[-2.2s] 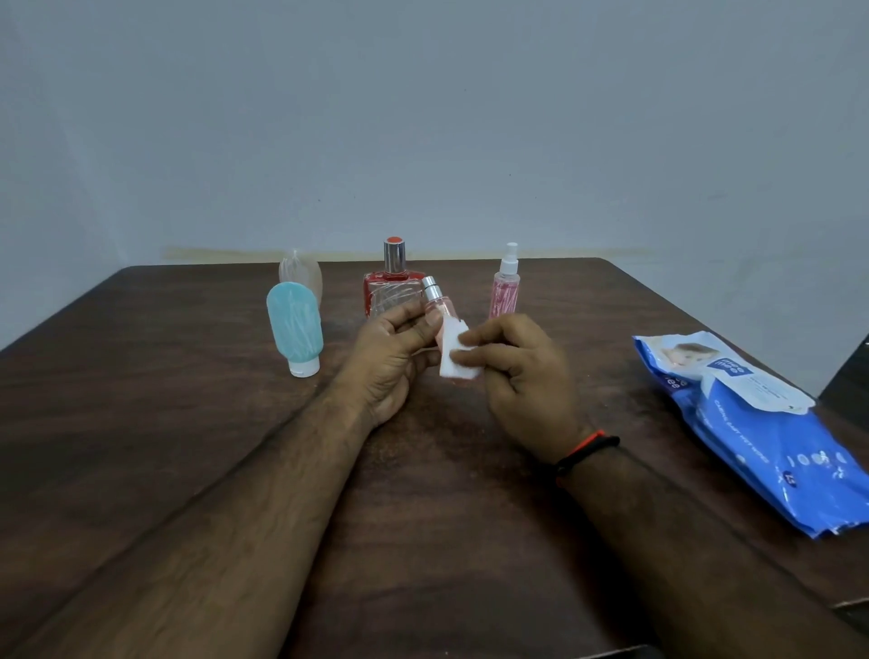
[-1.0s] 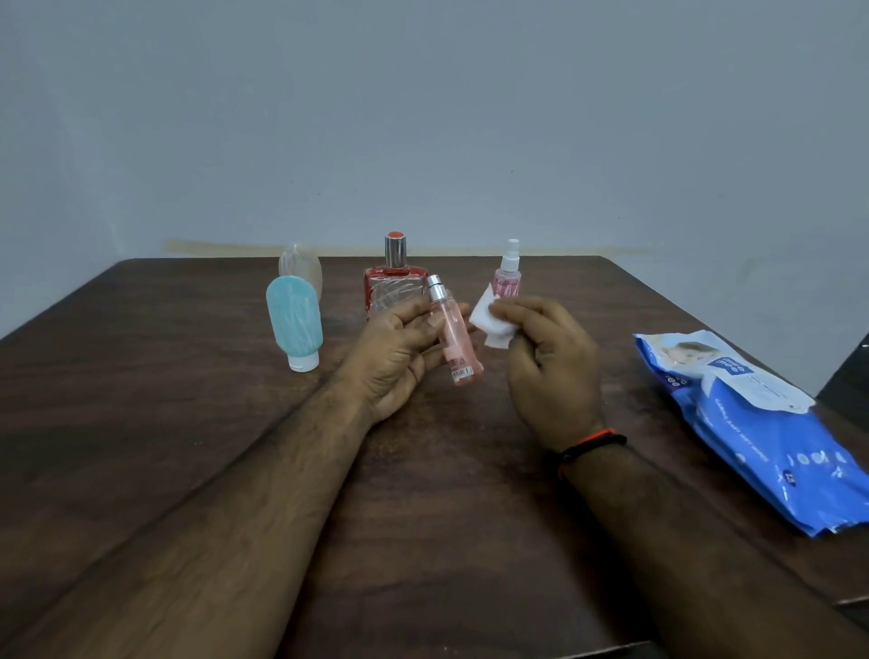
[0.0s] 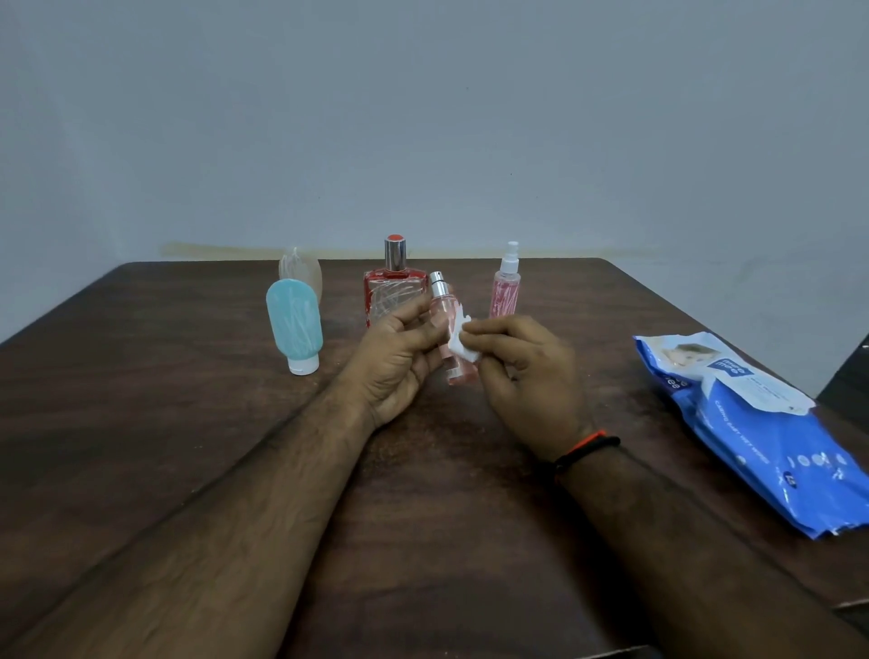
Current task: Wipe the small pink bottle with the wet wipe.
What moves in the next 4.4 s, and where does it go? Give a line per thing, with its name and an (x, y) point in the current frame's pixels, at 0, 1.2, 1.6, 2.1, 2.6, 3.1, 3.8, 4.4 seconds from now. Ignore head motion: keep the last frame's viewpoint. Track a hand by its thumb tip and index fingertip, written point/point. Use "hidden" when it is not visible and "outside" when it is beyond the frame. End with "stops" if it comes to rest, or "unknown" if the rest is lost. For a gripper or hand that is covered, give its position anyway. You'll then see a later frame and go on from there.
small peach-pink perfume bottle with silver top: (448, 329) (482, 366) (465, 344) (456, 334) (458, 340) (460, 333) (455, 337) (455, 339)
white wet wipe: (462, 338) (497, 312) (494, 313) (454, 322) (460, 344) (474, 341) (498, 327) (479, 328)
left hand: (449, 320)/(457, 297) (481, 353)/(473, 327) (462, 335)/(448, 318) (449, 323)/(438, 302) (450, 316)/(445, 306) (451, 315)/(447, 309) stops
right hand: (487, 343)/(466, 332) (500, 314)/(503, 289) (499, 315)/(500, 294) (481, 332)/(474, 305) (459, 361)/(447, 353) (502, 339)/(492, 331) (506, 336)/(503, 335) (496, 348)/(490, 343)

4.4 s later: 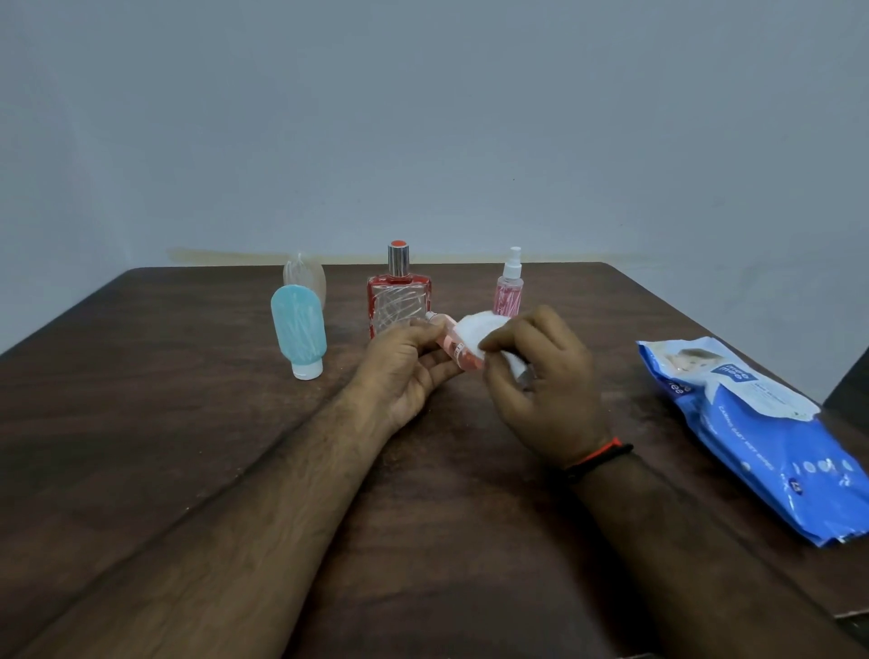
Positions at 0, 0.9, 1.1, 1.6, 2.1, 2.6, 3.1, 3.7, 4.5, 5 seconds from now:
small peach-pink perfume bottle with silver top: (458, 344) (488, 349) (469, 333) (485, 351) (473, 331) (494, 354) (494, 356) (455, 314) (479, 337) (460, 322)
white wet wipe: (482, 333) (489, 318) (474, 352) (486, 318) (485, 361) (487, 306) (499, 315) (487, 377) (498, 322) (494, 357)
left hand: (450, 324)/(450, 318) (477, 339)/(472, 315) (461, 324)/(446, 305) (486, 352)/(474, 318) (463, 332)/(460, 300) (482, 348)/(482, 318) (485, 351)/(479, 324) (447, 309)/(434, 285) (484, 340)/(471, 303) (463, 322)/(452, 288)
right hand: (499, 352)/(492, 348) (512, 334)/(500, 326) (494, 362)/(485, 361) (510, 334)/(500, 327) (502, 360)/(503, 368) (523, 335)/(494, 308) (516, 332)/(500, 299) (498, 360)/(493, 356) (502, 329)/(496, 313) (488, 359)/(491, 357)

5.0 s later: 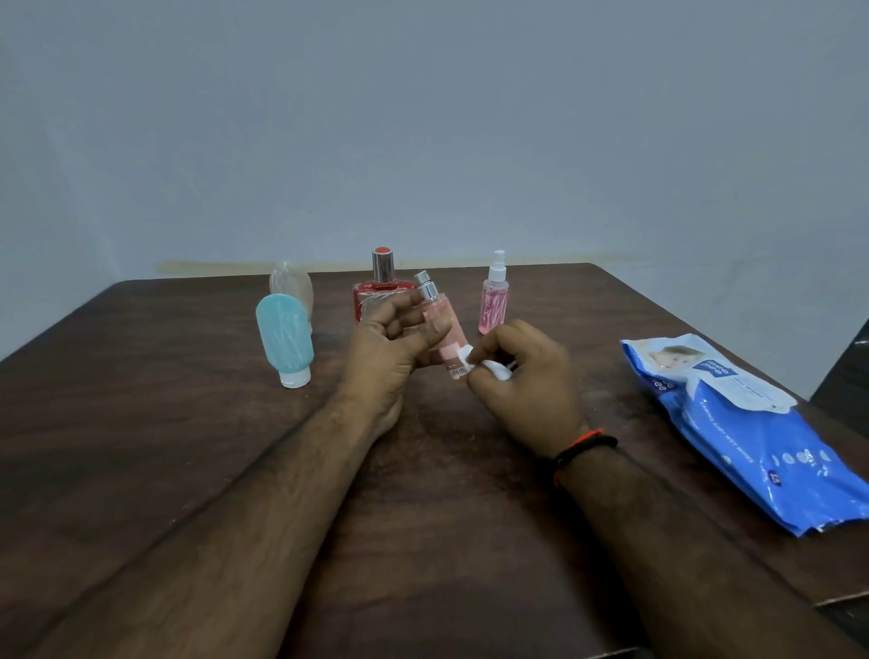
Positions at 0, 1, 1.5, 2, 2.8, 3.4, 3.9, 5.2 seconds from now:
small peach-pink perfume bottle with silver top: (444, 327) (468, 346) (482, 365) (475, 347) (482, 341) (480, 352) (520, 338) (545, 331)
white wet wipe: (478, 361) (491, 334) (482, 304) (506, 329) (495, 299) (499, 321) (577, 309) (587, 296)
left hand: (447, 327)/(435, 294) (472, 353)/(456, 308) (490, 365)/(498, 330) (482, 363)/(479, 301) (494, 341)/(464, 296) (484, 348)/(461, 307) (526, 347)/(495, 305) (508, 275)/(484, 253)
right hand: (472, 363)/(475, 361) (496, 338)/(489, 328) (500, 321)/(499, 301) (494, 327)/(494, 315) (518, 316)/(515, 306) (512, 319)/(510, 302) (592, 305)/(589, 295) (599, 299)/(602, 288)

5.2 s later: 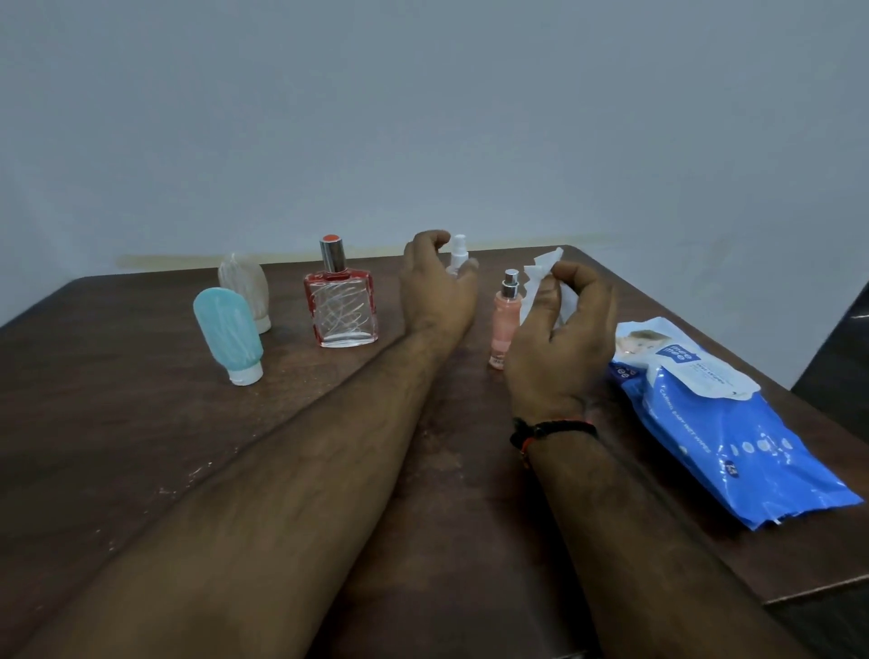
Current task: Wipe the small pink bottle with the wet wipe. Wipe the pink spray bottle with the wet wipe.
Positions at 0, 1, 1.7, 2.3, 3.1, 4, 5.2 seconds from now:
pink spray bottle with white nozzle: (458, 272) (356, 355) (312, 369) (329, 379) (326, 394) (276, 390) (293, 413)
white wet wipe: (543, 281) (408, 324) (311, 360) (338, 344) (321, 370) (274, 442) (287, 372)
left hand: (470, 260)/(445, 237) (380, 306)/(363, 298) (325, 313)/(319, 318) (340, 325)/(337, 326) (351, 335)/(329, 344) (324, 341)/(274, 340) (323, 353)/(281, 348)
right hand: (555, 284)/(559, 272) (426, 318)/(418, 310) (334, 404)/(316, 377) (353, 377)/(339, 349) (336, 389)/(323, 375) (299, 454)/(284, 450) (305, 408)/(272, 396)

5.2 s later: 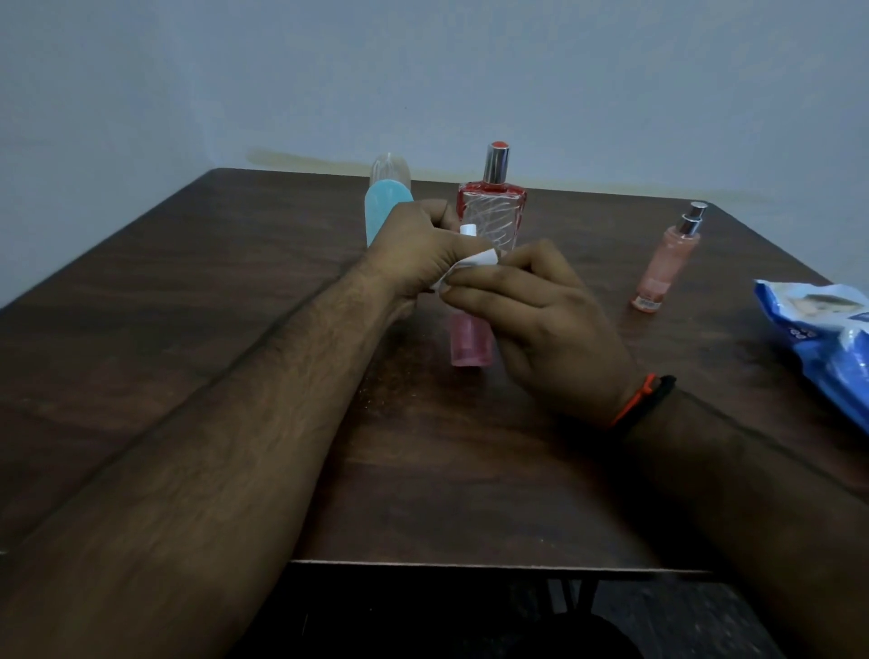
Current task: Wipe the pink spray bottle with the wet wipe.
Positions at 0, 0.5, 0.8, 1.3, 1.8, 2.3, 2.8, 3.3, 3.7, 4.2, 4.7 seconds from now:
pink spray bottle with white nozzle: (470, 304) (462, 297) (456, 291) (463, 292) (473, 291) (472, 292) (470, 289) (474, 286) (464, 278) (468, 286) (477, 288)
white wet wipe: (471, 264) (456, 321) (485, 302) (482, 334) (488, 269) (500, 270) (491, 299) (489, 273) (468, 355) (482, 295) (506, 261)
left hand: (487, 257)/(456, 242) (495, 252)/(455, 244) (485, 248)/(457, 240) (489, 246)/(471, 245) (480, 243)/(484, 240) (476, 243)/(488, 235) (465, 242)/(489, 224) (485, 230)/(501, 216) (478, 230)/(491, 208) (474, 235)/(489, 218) (477, 238)/(496, 220)
right hand: (484, 301)/(452, 285) (483, 337)/(461, 336) (507, 314)/(494, 311) (489, 341)/(474, 329) (512, 283)/(497, 268) (518, 282)/(502, 275) (512, 307)/(499, 306) (505, 294)/(488, 272) (488, 358)/(473, 357) (499, 304)/(483, 296) (526, 278)/(509, 264)

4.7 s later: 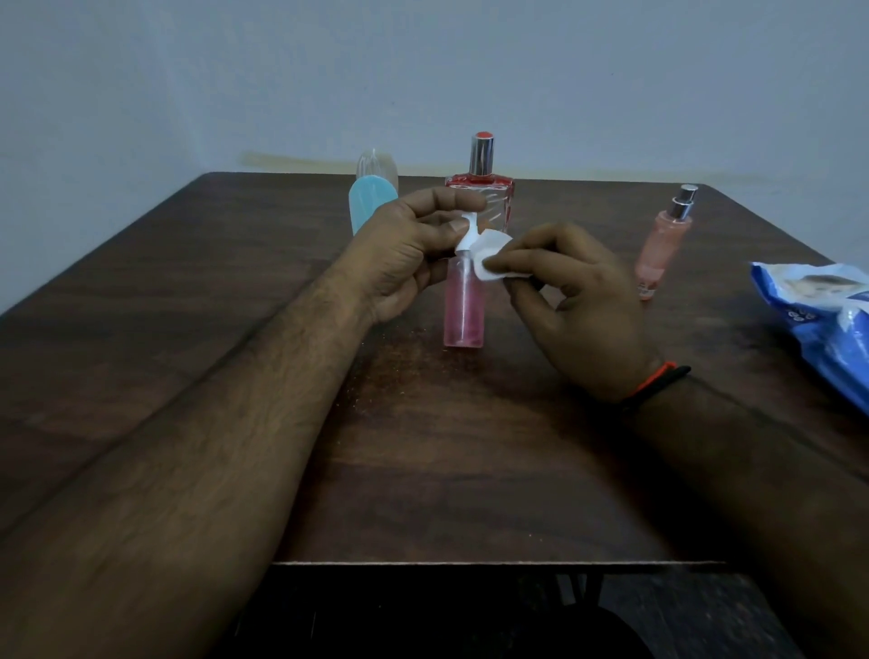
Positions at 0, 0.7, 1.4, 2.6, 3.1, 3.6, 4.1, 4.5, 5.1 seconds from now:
pink spray bottle with white nozzle: (464, 283) (482, 288) (485, 286) (486, 288) (490, 286) (484, 278) (473, 248) (468, 230) (466, 238)
white wet wipe: (492, 254) (485, 256) (494, 256) (507, 257) (500, 253) (509, 260) (537, 248) (543, 216) (534, 236)
left hand: (462, 232)/(480, 213) (482, 233)/(484, 207) (485, 234)/(478, 215) (474, 232)/(488, 209) (466, 236)/(489, 211) (468, 233)/(480, 205) (441, 211)/(445, 190) (440, 212)/(441, 192) (438, 215)/(437, 196)
right hand: (512, 270)/(495, 256) (516, 272)/(489, 258) (521, 268)/(496, 250) (532, 263)/(507, 246) (524, 262)/(501, 243) (519, 261)/(508, 235) (557, 248)/(537, 238) (567, 227)/(557, 209) (546, 250)/(534, 239)

